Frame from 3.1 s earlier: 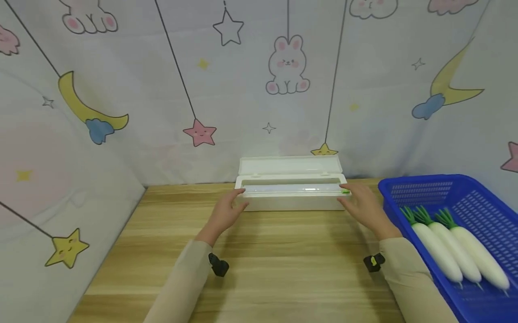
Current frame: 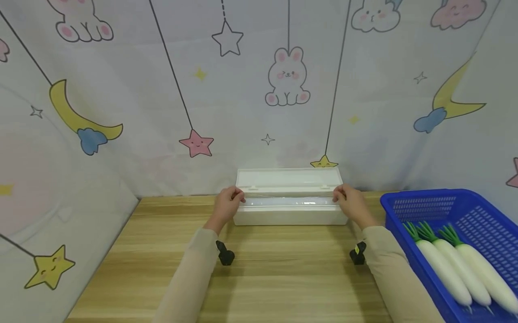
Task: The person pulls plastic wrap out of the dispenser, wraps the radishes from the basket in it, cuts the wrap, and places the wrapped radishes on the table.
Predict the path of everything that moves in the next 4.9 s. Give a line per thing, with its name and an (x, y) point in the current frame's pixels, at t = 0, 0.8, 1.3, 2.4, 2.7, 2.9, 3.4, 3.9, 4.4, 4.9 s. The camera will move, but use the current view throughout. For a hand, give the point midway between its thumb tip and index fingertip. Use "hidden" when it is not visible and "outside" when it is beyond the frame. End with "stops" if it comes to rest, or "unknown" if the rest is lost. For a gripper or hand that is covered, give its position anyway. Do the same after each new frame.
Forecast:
clear plastic wrap sheet: (290, 202) (290, 200) (289, 197) (290, 187) (289, 183) (290, 178) (290, 171) (289, 165) (289, 160) (290, 155)
left hand: (240, 194) (243, 196) (243, 190) (238, 167) (236, 160) (234, 155) (232, 141) (228, 129) (224, 115) (219, 106)
right hand: (330, 192) (326, 195) (327, 188) (331, 163) (332, 155) (333, 149) (337, 135) (339, 121) (344, 109) (351, 97)

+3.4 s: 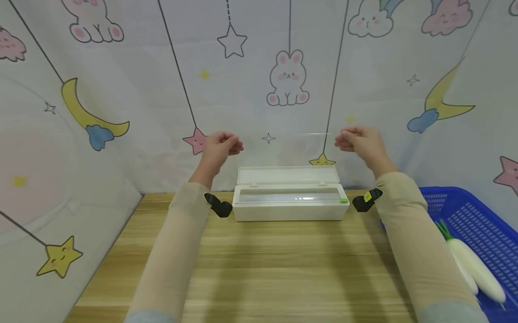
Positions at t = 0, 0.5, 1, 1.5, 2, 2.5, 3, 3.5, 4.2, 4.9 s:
clear plastic wrap sheet: (290, 167) (290, 161) (289, 156) (291, 151) (291, 158) (296, 194) (299, 241) (296, 261) (294, 268) (295, 276)
left hand: (235, 139) (231, 127) (229, 114) (225, 104) (216, 120) (209, 192) (212, 271) (221, 301) outside outside
right hand: (334, 133) (337, 121) (341, 109) (347, 98) (357, 116) (379, 181) (390, 270) (377, 315) outside outside

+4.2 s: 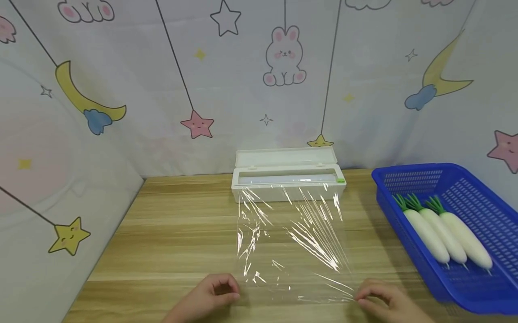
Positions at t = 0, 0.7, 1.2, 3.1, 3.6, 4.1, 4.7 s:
white radish with green leaves: (464, 237) (464, 237) (464, 237) (464, 237) (466, 206) (468, 183) (374, 178)
left hand: (235, 295) (245, 301) (246, 302) (237, 297) stops
right hand: (351, 299) (345, 304) (350, 299) (451, 220) unknown

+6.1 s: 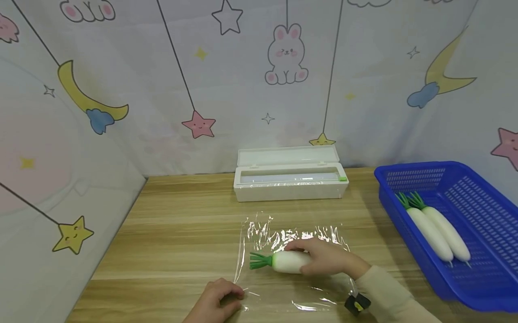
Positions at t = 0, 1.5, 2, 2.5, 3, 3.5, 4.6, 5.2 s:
right hand: (288, 259) (290, 265) (308, 251) (346, 295) (348, 306) (347, 297) (349, 277) (349, 275)

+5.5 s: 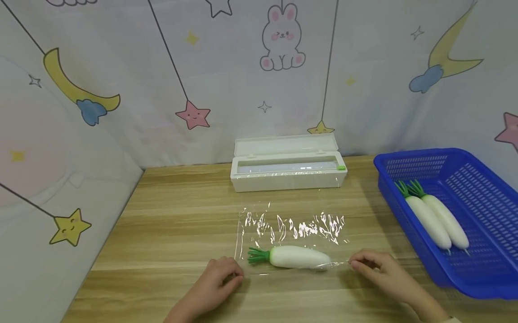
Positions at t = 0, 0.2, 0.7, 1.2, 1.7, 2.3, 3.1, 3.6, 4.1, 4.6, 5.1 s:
white radish with green leaves: (295, 257) (295, 257) (295, 257) (295, 257) (295, 257) (295, 257) (294, 257) (294, 255) (293, 249) (293, 244) (291, 242)
clear plastic wrap sheet: (291, 230) (291, 229) (291, 226) (291, 225) (291, 224) (291, 224) (292, 224) (293, 223) (292, 219) (291, 217) (290, 213)
left hand: (240, 278) (240, 275) (240, 264) (240, 256) (241, 254) (240, 252) (273, 274) (270, 264) (270, 250) (270, 244) (271, 239)
right hand: (345, 263) (344, 261) (342, 251) (338, 243) (335, 245) (335, 250) (311, 261) (307, 256) (304, 250) (303, 239) (301, 236)

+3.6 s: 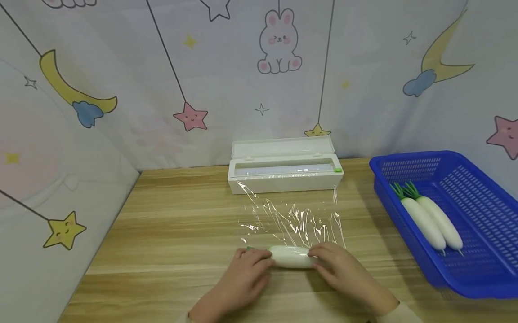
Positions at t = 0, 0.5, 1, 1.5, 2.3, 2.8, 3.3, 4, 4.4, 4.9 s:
white radish with green leaves: (291, 257) (290, 250) (290, 246) (289, 243) (288, 235) (287, 231) (287, 227) (286, 219) (285, 215) (286, 209)
clear plastic wrap sheet: (291, 224) (290, 221) (289, 219) (288, 215) (287, 211) (287, 210) (287, 207) (286, 203) (286, 200) (285, 196)
left hand: (268, 265) (267, 252) (268, 246) (269, 241) (267, 235) (266, 231) (265, 226) (265, 218) (263, 213) (264, 206)
right hand: (304, 258) (301, 251) (301, 240) (299, 238) (298, 232) (298, 227) (297, 224) (296, 217) (296, 212) (296, 207)

